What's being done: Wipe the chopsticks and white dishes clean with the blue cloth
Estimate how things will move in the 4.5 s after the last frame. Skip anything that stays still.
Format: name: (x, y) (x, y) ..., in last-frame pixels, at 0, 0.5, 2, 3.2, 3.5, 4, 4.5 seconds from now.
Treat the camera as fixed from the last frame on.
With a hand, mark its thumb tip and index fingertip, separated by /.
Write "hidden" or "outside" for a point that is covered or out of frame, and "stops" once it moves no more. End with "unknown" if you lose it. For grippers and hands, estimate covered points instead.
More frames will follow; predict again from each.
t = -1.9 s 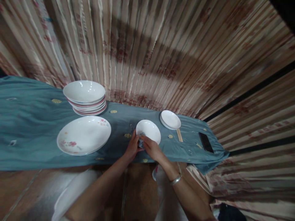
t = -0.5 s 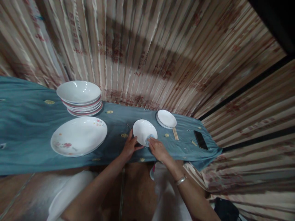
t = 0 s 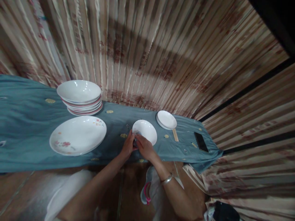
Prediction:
small white dish: (145, 133) hidden (144, 134) (157, 132) (157, 131) (149, 131) (148, 132)
blue cloth: (136, 138) (135, 129) (160, 139) (165, 126) (149, 123) (160, 124) (150, 131)
right hand: (137, 141)/(133, 135) (136, 133)/(133, 127) (162, 136)/(160, 135) (165, 131)/(164, 123) (147, 131)/(145, 122) (159, 127)/(160, 119) (147, 138)/(150, 129)

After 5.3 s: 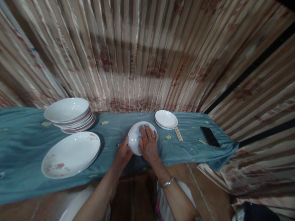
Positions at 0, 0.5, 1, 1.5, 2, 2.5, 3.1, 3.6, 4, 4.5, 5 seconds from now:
small white dish: (142, 138) (140, 139) (143, 137) (146, 139) (142, 139) (139, 139) (137, 139) (138, 140) (137, 140) (136, 140) (138, 142)
blue cloth: (142, 131) (146, 138) (134, 139) (143, 128) (152, 127) (151, 135) (145, 148) (130, 147) (124, 140) (122, 139) (131, 128)
left hand: (130, 134)/(135, 134) (128, 136)/(132, 133) (130, 136)/(133, 135) (133, 137)/(137, 136) (131, 136)/(135, 135) (127, 137)/(131, 133) (127, 137)/(129, 133) (122, 139)/(129, 137) (122, 140)/(127, 137) (121, 141)/(126, 137) (127, 142)/(128, 137)
right hand: (141, 138)/(140, 128) (143, 146)/(145, 136) (134, 151)/(130, 140) (143, 135)/(142, 125) (152, 132)/(153, 123) (149, 140)/(154, 132) (140, 160)/(144, 146) (132, 157)/(125, 148) (125, 145)/(122, 139) (124, 147)/(119, 143) (132, 129)/(131, 128)

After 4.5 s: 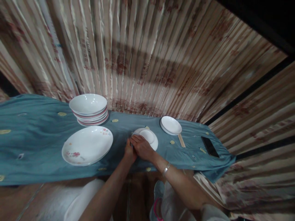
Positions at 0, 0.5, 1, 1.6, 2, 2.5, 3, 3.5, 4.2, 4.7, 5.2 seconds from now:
small white dish: (144, 140) (145, 142) (145, 142) (146, 141) (145, 140) (145, 140) (145, 140) (147, 139) (150, 139) (151, 140) (153, 135)
blue cloth: (132, 138) (139, 129) (155, 138) (151, 149) (143, 148) (137, 140) (148, 137) (143, 146) (139, 131) (154, 125) (164, 122)
left hand: (130, 139)/(135, 136) (135, 141)/(136, 137) (136, 141)/(136, 139) (137, 140)/(136, 138) (136, 140)/(137, 137) (137, 140)/(136, 139) (138, 140)/(137, 139) (140, 138)/(139, 137) (143, 137)/(143, 136) (146, 138)/(146, 139) (147, 138)/(146, 139)
right hand: (133, 145)/(129, 140) (141, 129)/(139, 129) (156, 138)/(154, 133) (149, 155)/(154, 146) (143, 159)/(142, 147) (139, 143)/(137, 135) (151, 140)/(148, 133) (147, 152)/(143, 141) (142, 134)/(138, 126) (154, 124)/(151, 125) (165, 119)/(164, 127)

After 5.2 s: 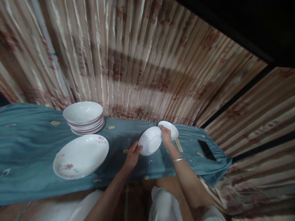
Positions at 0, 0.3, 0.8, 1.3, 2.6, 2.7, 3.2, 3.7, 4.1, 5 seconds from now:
small white dish: (150, 141) (148, 143) (142, 142) (141, 142) (150, 144) (150, 145) (145, 147) (142, 147) (142, 147) (151, 147)
blue cloth: (160, 127) (154, 125) (135, 133) (153, 144) (140, 136) (144, 133) (154, 138) (151, 150) (145, 156) (145, 134)
left hand: (144, 146)/(143, 146) (142, 144)/(142, 142) (136, 143)/(136, 142) (134, 141)/(135, 140) (142, 144)/(141, 142) (143, 144)/(140, 143) (137, 144)/(137, 145) (133, 145)/(134, 143) (132, 145)/(134, 143) (137, 141)/(141, 140)
right hand: (161, 125)/(161, 132) (155, 122)/(155, 129) (138, 135)/(137, 127) (155, 141)/(153, 138) (141, 140)/(139, 132) (145, 138)/(144, 130) (155, 139)/(154, 133) (147, 155)/(155, 145) (143, 167)/(147, 152) (146, 139)/(145, 130)

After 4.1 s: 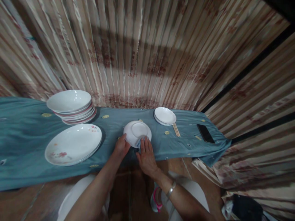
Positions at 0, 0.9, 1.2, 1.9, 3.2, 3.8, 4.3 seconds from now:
small white dish: (137, 134) (144, 133) (142, 133) (137, 131) stops
blue cloth: (140, 142) (137, 121) (147, 119) (151, 132) (124, 134) (136, 125) (134, 140)
left hand: (127, 133)/(129, 130) (129, 128)/(133, 127) (131, 129)/(133, 129) (125, 130)/(128, 127) (119, 132)/(127, 128) (124, 133)/(127, 130) (126, 131)/(128, 129)
right hand: (138, 152)/(141, 139) (138, 125)/(137, 117) (148, 122)/(147, 116) (145, 137)/(150, 128) (127, 143)/(120, 138) (137, 128)/(135, 122) (139, 146)/(135, 136)

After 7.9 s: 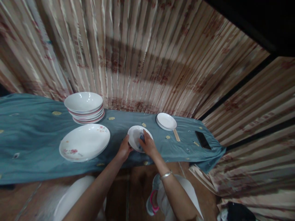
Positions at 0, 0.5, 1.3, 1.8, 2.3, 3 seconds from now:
blue cloth: (142, 139) (145, 134) (129, 138) (137, 153) (151, 139) (140, 126)
right hand: (139, 139)/(142, 130) (146, 137)/(143, 134) (130, 139)/(125, 134) (139, 154)/(132, 151) (154, 145)/(149, 141) (142, 130)/(138, 126)

